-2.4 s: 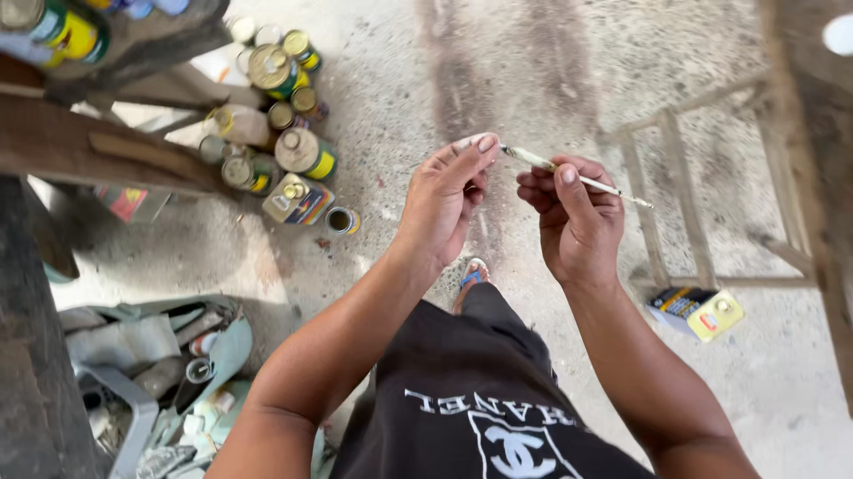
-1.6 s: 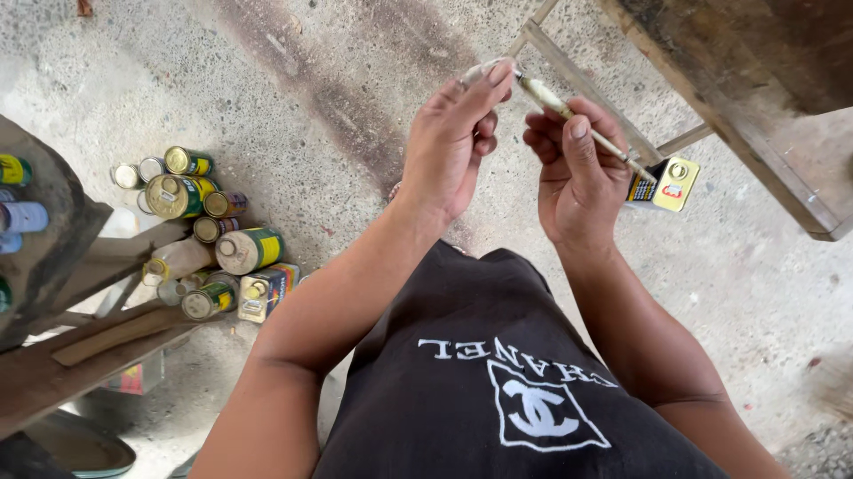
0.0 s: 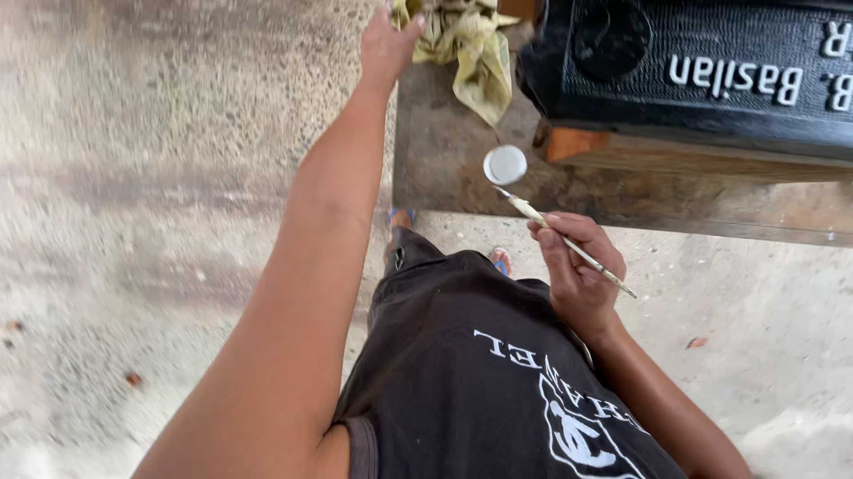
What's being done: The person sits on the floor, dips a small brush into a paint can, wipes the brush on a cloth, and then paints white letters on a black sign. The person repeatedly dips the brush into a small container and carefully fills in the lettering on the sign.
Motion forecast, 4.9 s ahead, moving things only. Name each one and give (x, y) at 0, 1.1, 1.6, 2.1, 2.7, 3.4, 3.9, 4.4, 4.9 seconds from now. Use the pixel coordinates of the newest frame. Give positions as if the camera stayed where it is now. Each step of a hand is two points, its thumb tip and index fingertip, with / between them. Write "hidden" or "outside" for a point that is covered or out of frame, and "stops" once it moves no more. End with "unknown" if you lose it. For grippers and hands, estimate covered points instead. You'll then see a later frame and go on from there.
thin cream-handled paintbrush: (565, 241) (455, 64) (458, 55) (459, 47) (498, 149) (630, 274) (630, 263) (747, 274) (810, 233)
yellow-green rag: (464, 47) (412, 34) (418, 34) (436, 35) (452, 35) outside (443, 12) stops
small clear plastic cup of white paint: (505, 165) (505, 165) (505, 165) (505, 165) (505, 165) (505, 165) (505, 165) (484, 139) (509, 162)
right hand: (548, 229)/(550, 216) (437, 10)/(450, 4) (443, 6)/outside outside (495, 141)/(491, 122) (627, 283)/(624, 275) (637, 267)/(633, 252) (744, 274)/(735, 258) (812, 235)/(795, 230)

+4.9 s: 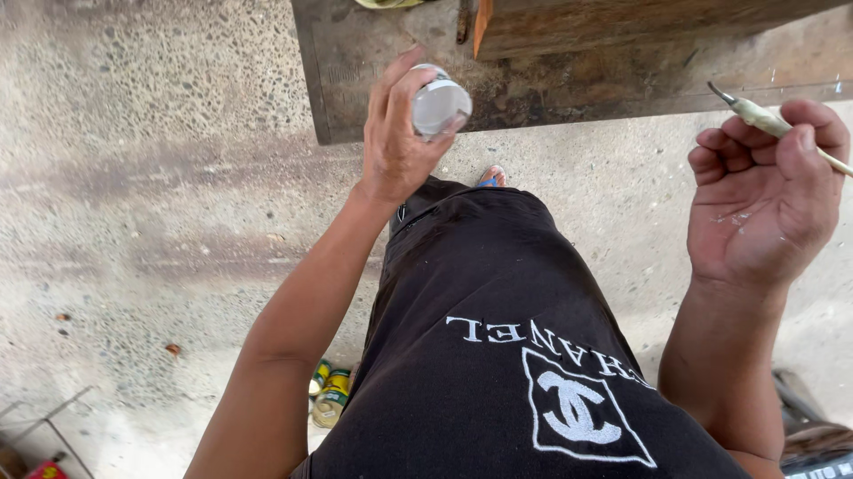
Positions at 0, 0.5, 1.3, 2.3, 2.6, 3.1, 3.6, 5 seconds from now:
thin cream-handled paintbrush: (797, 138) (773, 141) (727, 144) (825, 171) (828, 168) (852, 148) (782, 150) outside
small clear plastic cup of white paint: (439, 105) (532, 120) (591, 117) (628, 113) (626, 112) (628, 104) (640, 116) (631, 100)
left hand: (466, 115)/(434, 63) (541, 157)/(526, 72) (574, 147)/(595, 62) (606, 152)/(624, 57) (607, 157)/(623, 60) (597, 147)/(620, 51) (608, 150)/(641, 55) (602, 140)/(629, 44)
right hand: (800, 141)/(779, 136) (736, 126)/(721, 124) (641, 138)/(652, 124) (742, 157)/(776, 140) (763, 158)/(797, 141) (790, 121)/(814, 118) (680, 133)/(705, 124) (808, 114)/(794, 121)

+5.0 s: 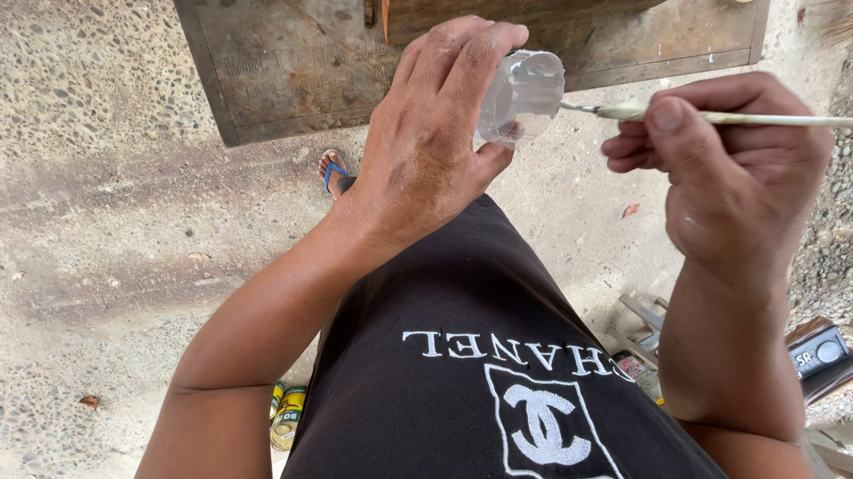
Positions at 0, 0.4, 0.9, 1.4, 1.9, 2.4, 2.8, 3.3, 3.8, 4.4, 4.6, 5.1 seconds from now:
thin cream-handled paintbrush: (713, 117) (700, 124) (634, 123) (732, 67) outside outside outside outside outside outside outside outside
small clear plastic cup of white paint: (520, 97) (520, 103) (515, 109) (510, 78) outside outside outside outside outside outside outside outside
left hand: (507, 135)/(515, 41) (508, 137)/(520, 39) (495, 134)/(506, 52) (500, 131)/outside (470, 59)/outside (410, 7)/outside outside outside outside outside outside outside
right hand: (673, 101)/(664, 108) (626, 117)/(645, 101) (534, 122)/(544, 104) (636, 63)/(654, 44) outside outside outside outside outside outside outside outside

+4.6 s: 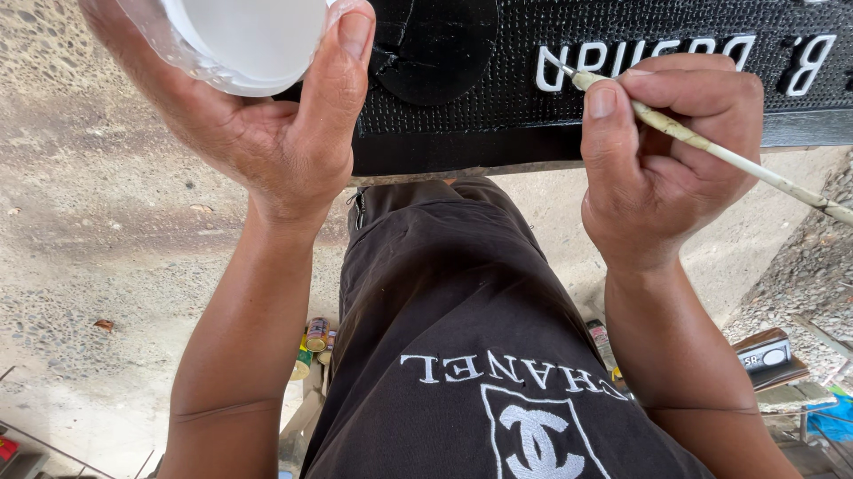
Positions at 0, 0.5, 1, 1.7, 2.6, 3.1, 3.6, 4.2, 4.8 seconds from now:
thin cream-handled paintbrush: (690, 137) (682, 139) (678, 144) (674, 147) (674, 132) (734, 139) (765, 101) (632, 32) (748, 30)
small clear plastic cup of white paint: (237, 29) (234, 31) (229, 33) (226, 26) (226, 13) outside (432, 36) (450, 28) (461, 7)
left hand: (338, 39)/outside (336, 54)/(102, 5) (333, 54)/(104, 4) (333, 44)/outside (329, 43)/outside (341, 33)/outside (452, 75)/outside (446, 73)/outside (468, 65)/outside
right hand: (611, 80)/(642, 87) (601, 82)/(633, 89) (596, 87)/(633, 94) (596, 81)/(627, 92) (593, 68)/(627, 76) (668, 74)/(700, 83) (645, 86)/(672, 67) (497, 47)/(525, 27) (660, 6)/(674, 9)

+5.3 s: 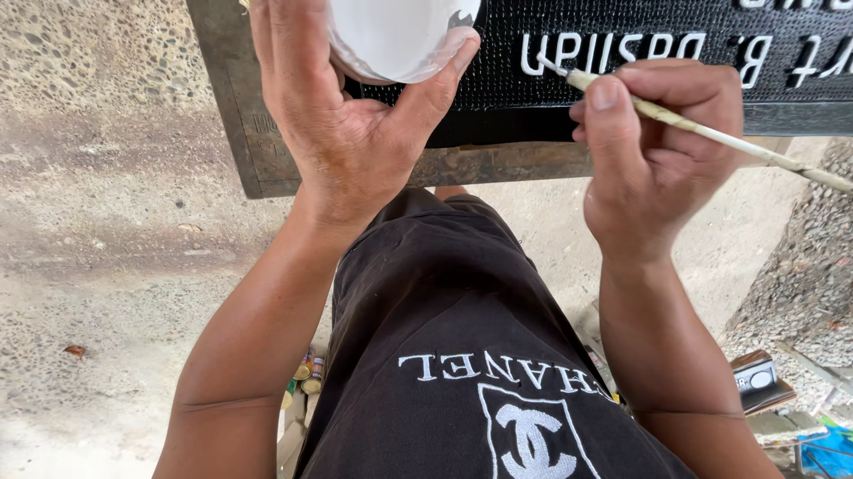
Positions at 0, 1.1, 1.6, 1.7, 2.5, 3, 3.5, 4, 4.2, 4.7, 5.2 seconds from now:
thin cream-handled paintbrush: (690, 126) (656, 129) (657, 131) (662, 128) (664, 128) (686, 136) (698, 45) (643, 19) (726, 21) (745, 32) (695, 124)
small clear plastic cup of white paint: (401, 27) (391, 42) (389, 41) (390, 41) (391, 36) (395, 30) (469, 31) (474, 26) (478, 22) (468, 16) (409, 25)
left hand: (449, 67)/outside (447, 89)/outside (445, 85)/outside (445, 84)/outside (447, 77)/outside (452, 75)/outside (464, 78)/outside (473, 77)/outside (479, 76)/outside (476, 72)/outside (464, 65)/outside
right hand: (624, 74)/(641, 80) (583, 82)/(612, 85) (583, 80)/(613, 88) (585, 79)/(616, 85) (589, 79)/(621, 87) (613, 83)/(646, 92) (590, 70)/(612, 53) (523, 37)/(546, 21) (612, 30)/(629, 8) (658, 24)/(671, 20) (639, 82)/(652, 88)

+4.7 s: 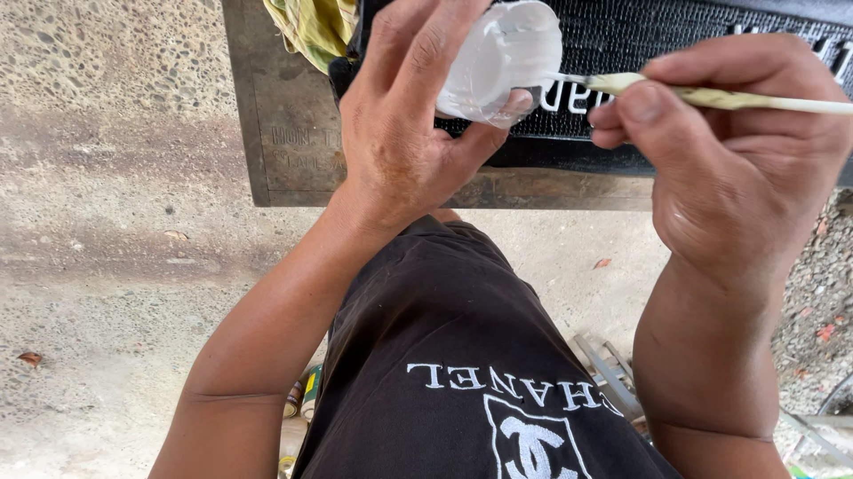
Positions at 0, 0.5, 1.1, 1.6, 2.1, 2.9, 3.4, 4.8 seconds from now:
thin cream-handled paintbrush: (726, 98) (682, 170) (654, 163) (656, 167) (657, 169) (675, 166) stops
small clear plastic cup of white paint: (497, 64) (445, 66) (427, 73) (428, 70) (426, 70) (422, 65) (441, 65) (440, 63)
left hand: (496, 110)/(465, 19) (485, 104)/(408, 3) (468, 113)/(383, 17) (474, 107)/(384, 9) (468, 113)/(380, 11) (462, 115)/(371, 5) (473, 113)/outside (474, 108)/outside
right hand: (657, 85)/(666, 83) (635, 131)/(645, 137) (591, 130)/(609, 132) (596, 132)/(615, 138) (591, 132)/(610, 137) (614, 127)/(635, 137) (605, 111)/(625, 117) (606, 114)/(627, 126)

